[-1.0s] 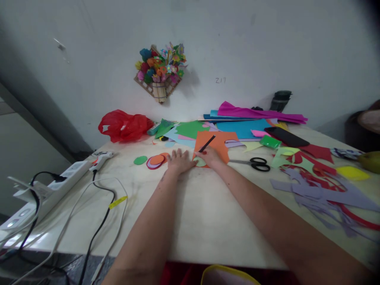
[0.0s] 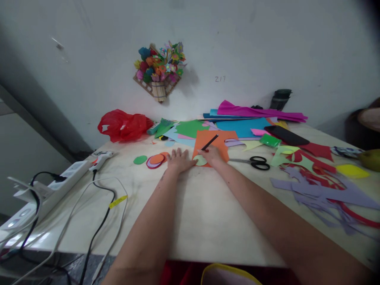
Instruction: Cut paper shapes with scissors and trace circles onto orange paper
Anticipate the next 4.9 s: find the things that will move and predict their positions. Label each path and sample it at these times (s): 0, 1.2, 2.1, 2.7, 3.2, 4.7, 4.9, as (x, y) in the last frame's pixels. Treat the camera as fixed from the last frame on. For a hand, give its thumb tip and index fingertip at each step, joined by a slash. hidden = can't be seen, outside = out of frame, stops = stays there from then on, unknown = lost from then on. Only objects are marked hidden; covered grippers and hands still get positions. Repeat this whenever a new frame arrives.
black pencil: (210, 142) (222, 142) (231, 140) (229, 140) (229, 141) (222, 144) (224, 144)
pale green paper circle: hidden (201, 160) (188, 150) (209, 154) (211, 157) stops
right hand: (198, 151)/(199, 153) (209, 144)/(207, 147) (218, 142)/(217, 143) (217, 143)/(215, 143) (217, 142)/(216, 143) (209, 147)/(209, 151) (210, 147)/(210, 151)

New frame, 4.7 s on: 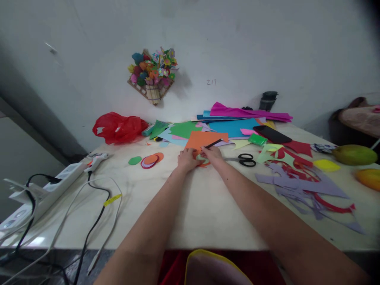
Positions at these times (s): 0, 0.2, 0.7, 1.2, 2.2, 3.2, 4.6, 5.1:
black pencil: (213, 144) (214, 144) (220, 144) (217, 145) (215, 145) (216, 145) (230, 140) (221, 143)
right hand: (201, 147)/(200, 151) (201, 147)/(201, 151) (207, 144)/(205, 147) (205, 145)/(204, 146) (205, 146)/(203, 149) (206, 147)/(203, 149) (216, 140)/(214, 143) (208, 145)/(207, 149)

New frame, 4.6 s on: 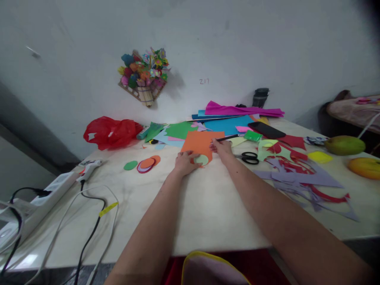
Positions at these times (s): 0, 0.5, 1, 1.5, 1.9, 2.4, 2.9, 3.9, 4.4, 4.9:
black pencil: (226, 139) (217, 142) (216, 142) (219, 138) (212, 140) stops
left hand: (202, 164)/(199, 155) (202, 164)/(198, 156) (202, 164)/(198, 156) (202, 164)/(197, 155) (201, 165)/(193, 151) (211, 174)/(201, 156) (216, 184)/(202, 164) stops
right hand: (212, 139)/(210, 142) (205, 144)/(204, 148) (205, 145)/(203, 148) (204, 141)/(203, 146) (199, 146)/(199, 151) (198, 148)/(198, 152) (200, 145)/(199, 150) (203, 145)/(203, 150) stops

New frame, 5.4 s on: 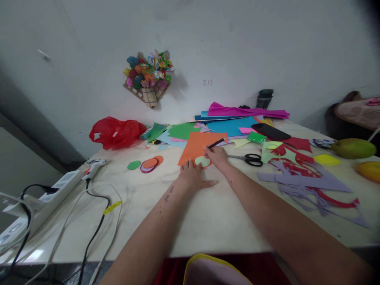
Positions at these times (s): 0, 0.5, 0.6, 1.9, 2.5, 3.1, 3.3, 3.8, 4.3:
black pencil: (216, 144) (215, 144) (216, 144) (211, 144) (212, 143) (206, 144) (205, 143) stops
right hand: (205, 146)/(205, 154) (205, 146)/(205, 154) (205, 146)/(205, 154) (197, 152)/(197, 154) (197, 151)/(197, 153) (195, 155)/(198, 157) stops

